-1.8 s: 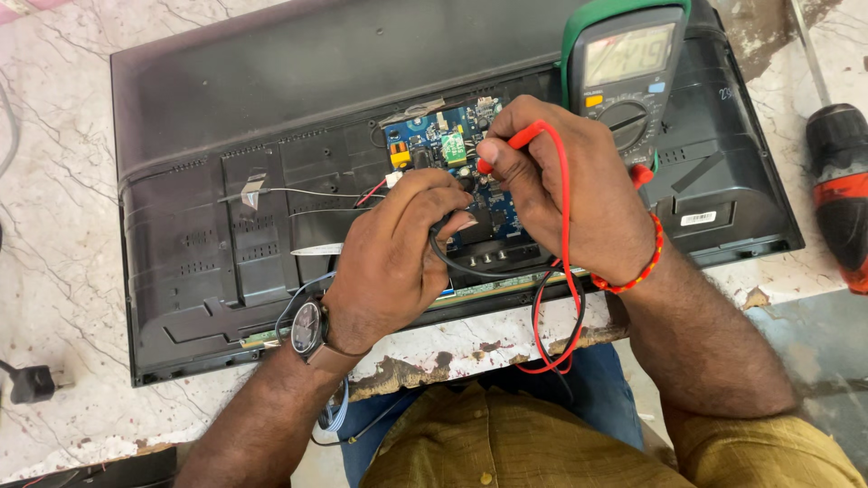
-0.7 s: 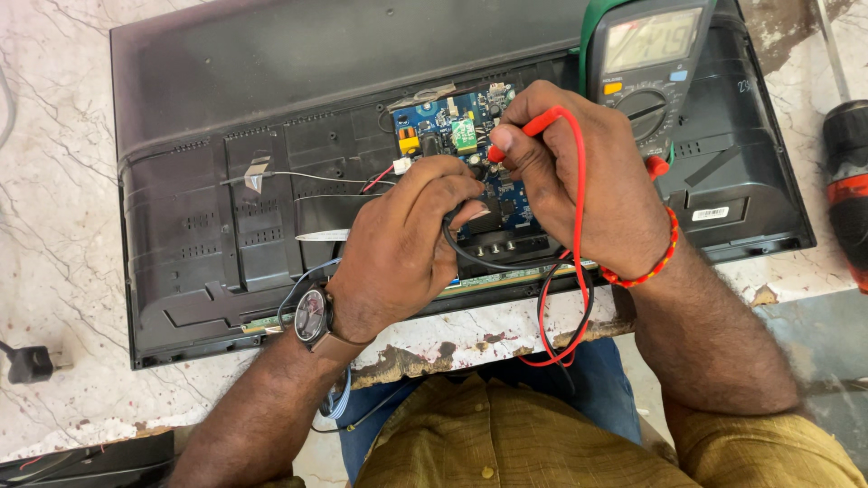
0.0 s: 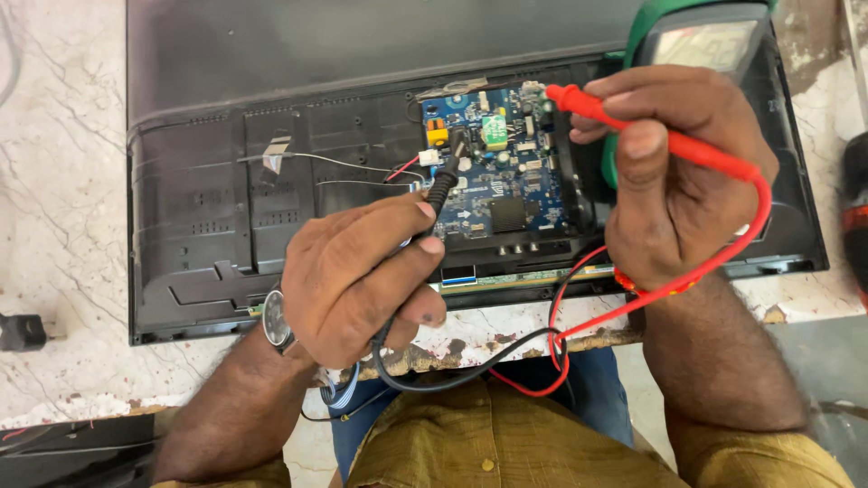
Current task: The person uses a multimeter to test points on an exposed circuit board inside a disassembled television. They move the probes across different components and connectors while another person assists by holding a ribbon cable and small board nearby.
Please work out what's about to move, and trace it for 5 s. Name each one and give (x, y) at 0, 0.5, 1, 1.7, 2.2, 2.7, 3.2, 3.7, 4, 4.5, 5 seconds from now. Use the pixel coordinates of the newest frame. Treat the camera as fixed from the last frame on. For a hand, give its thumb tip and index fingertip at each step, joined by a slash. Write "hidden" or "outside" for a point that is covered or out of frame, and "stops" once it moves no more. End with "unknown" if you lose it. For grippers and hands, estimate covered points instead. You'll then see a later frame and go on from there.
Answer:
red multimeter probe: (631, 127) (483, 219) (432, 264) (533, 318) (652, 308) (671, 322) (666, 328) (672, 315) (663, 318) (671, 335) (710, 346)
black multimeter probe: (431, 206) (278, 231) (277, 241) (300, 258) (319, 270) (315, 268) (315, 272) (329, 300) (336, 295) (363, 328) (366, 451)
multimeter rotary dial: (638, 218) (638, 218) (638, 218) (638, 218) (619, 245) (625, 244) (622, 249) (627, 243) (624, 247) (617, 257) (609, 269)
left hand: (451, 304)/(423, 248) (299, 264)/(280, 233) (295, 274)/(280, 235) (335, 303)/(304, 275) (373, 330)/(335, 301) (362, 312)/(330, 293) (365, 334)/(330, 308) (380, 378)/(343, 339) (383, 368)/(347, 330) (401, 415)/(368, 360) outside
right hand: (621, 136)/(608, 116) (473, 223)/(470, 204) (418, 283)/(409, 253) (487, 277)/(495, 266) (592, 269)/(617, 241) (609, 256)/(625, 252) (587, 259)/(622, 248) (615, 245)/(639, 245) (612, 247)/(632, 249) (635, 256)/(656, 244) (778, 474)/(768, 356)

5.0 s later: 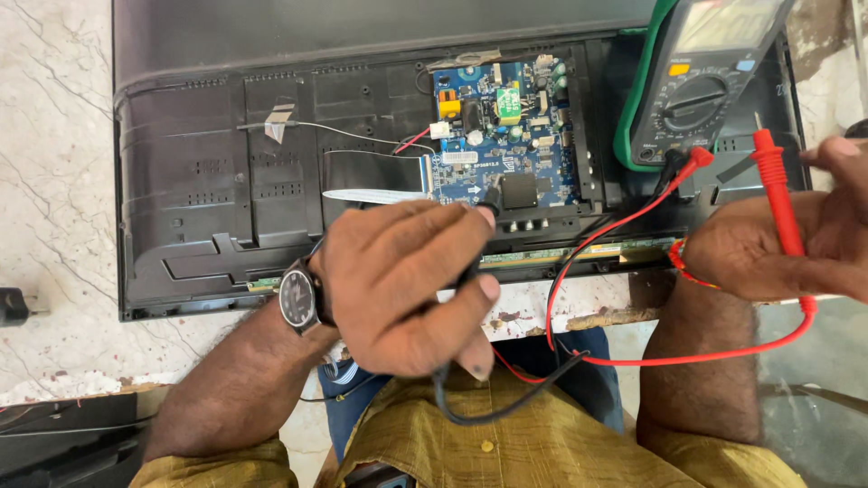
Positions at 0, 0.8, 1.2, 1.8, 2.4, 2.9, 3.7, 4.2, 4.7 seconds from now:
red multimeter probe: (776, 190) (743, 186) (745, 183) (763, 180) (760, 181) (750, 180) (742, 178) (544, 386) (524, 325)
black multimeter probe: (479, 237) (518, 286) (510, 286) (494, 279) (498, 188) (515, 181) (531, 157) (523, 163) (522, 165)
left hand: (500, 363)/(488, 268) (543, 357)/(545, 323) (539, 360)/(536, 327) (524, 360)/(497, 300) (487, 211)/(502, 184) (499, 214)/(511, 182) (504, 174)/(531, 140) (496, 167)/(527, 127) (498, 172)/(533, 146)
right hand: (839, 293)/(836, 188) (807, 291)/(783, 188) (805, 281)/(777, 184) (817, 259)/(776, 146) (806, 255)/(769, 147) (803, 259)/(759, 149) (757, 221)/(751, 163) (526, 365)/(523, 354) (517, 308)/(517, 300)

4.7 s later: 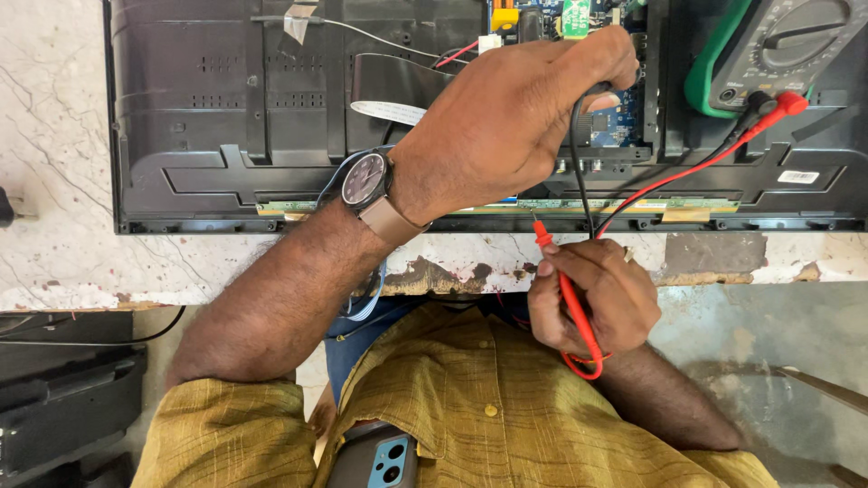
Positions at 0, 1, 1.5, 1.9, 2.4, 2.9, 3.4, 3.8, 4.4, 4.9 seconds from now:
red multimeter probe: (562, 277) (568, 281) (581, 279) (573, 280) (572, 279) stops
black multimeter probe: (599, 88) (602, 92) (599, 99) (598, 100) (597, 100) (588, 107) stops
left hand: (564, 98)/(623, 61) (560, 98)/(618, 43) (566, 105)/(619, 73) (566, 101)/(618, 72) (567, 103)/(611, 71) (548, 114)/(612, 72) (537, 116)/(612, 70) (540, 118)/(616, 67) (548, 120)/(617, 67) (538, 116)/(607, 69)
right hand: (554, 259)/(558, 249) (557, 257)/(559, 249) (573, 254)/(571, 237) (566, 255)/(563, 241) (563, 253)/(559, 237) (561, 258)/(559, 241) stops

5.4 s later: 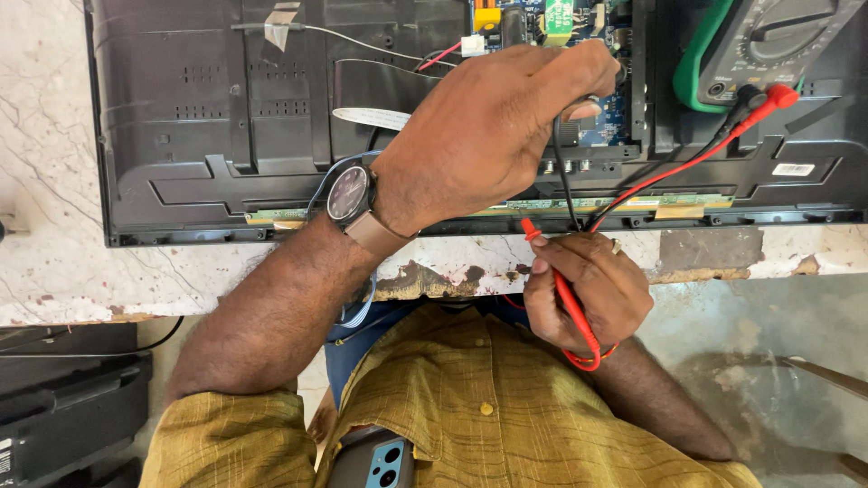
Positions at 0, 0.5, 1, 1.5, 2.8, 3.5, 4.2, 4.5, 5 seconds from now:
red multimeter probe: (557, 278) (552, 275) (549, 277) (550, 277) (554, 276) (554, 274) (554, 277) (562, 291) (632, 266)
left hand: (536, 106)/(593, 60) (542, 111)/(604, 66) (533, 118)/(600, 68) (535, 118)/(600, 69) (535, 108)/(594, 68) (536, 108)/(594, 69) (545, 112)/(598, 67) (539, 111)/(604, 62) (573, 115)/(607, 73)
right hand: (547, 254)/(544, 243) (541, 249)/(536, 238) (540, 253)/(539, 240) (542, 253)/(538, 239) (545, 250)/(540, 239) (546, 250)/(540, 236) (542, 252)/(542, 244) (548, 265)/(550, 255) (615, 260)/(637, 240)

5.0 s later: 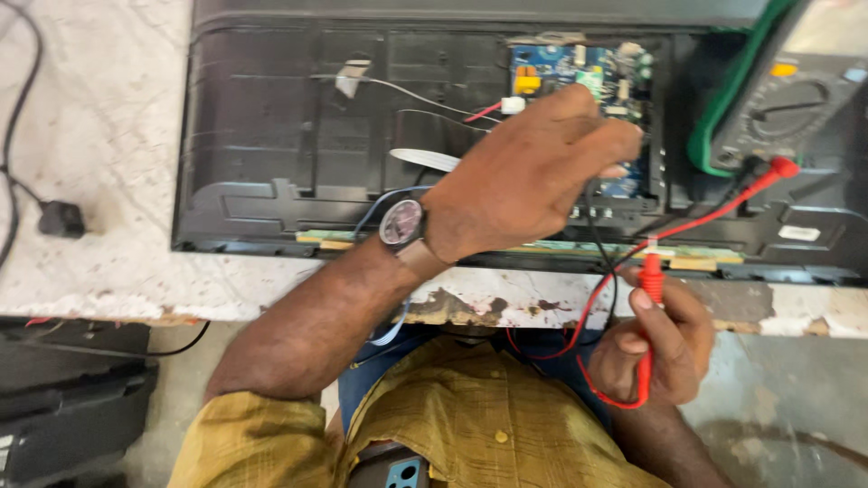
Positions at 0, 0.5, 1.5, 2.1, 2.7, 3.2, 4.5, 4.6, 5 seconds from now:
red multimeter probe: (648, 314) (643, 296) (675, 388) (672, 387) stops
left hand: (599, 175)/(631, 144) (601, 181)/(636, 157) (395, 353)/(368, 338) (408, 289)/(391, 278) (388, 330)/(384, 327) (385, 329)/(382, 326) (389, 334)/(389, 336) stops
right hand: (633, 307)/(654, 290) (593, 272)/(633, 268) (673, 398)/(664, 361) (670, 396)/(653, 364) (669, 393)/(650, 365) (667, 388)/(647, 360) stops

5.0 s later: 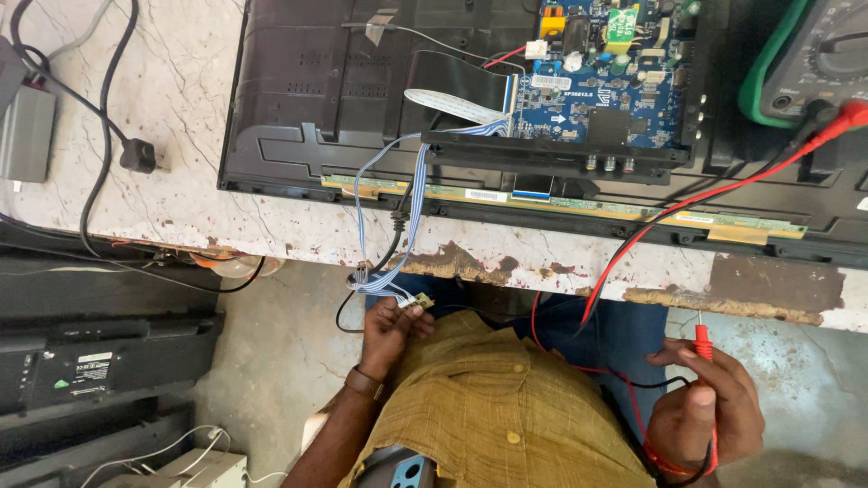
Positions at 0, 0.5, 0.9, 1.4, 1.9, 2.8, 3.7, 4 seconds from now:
red multimeter probe: (708, 388) (710, 390) (709, 391) (712, 393) (714, 397) (655, 386) (535, 334) (583, 334)
left hand: (421, 303)/(422, 308) (419, 302)/(414, 307) (419, 304)/(416, 309) (419, 306)/(419, 309) (421, 304)/(418, 311) (413, 312)/(420, 303) (504, 391)/(529, 393) (456, 359)/(452, 345)
right hand: (705, 387)/(685, 355) (706, 389)/(687, 357) (707, 394)/(689, 357) (709, 400)/(692, 361) (713, 416)/(703, 372) (619, 389)/(625, 348) (483, 325)/(500, 304) (530, 334)/(551, 313)

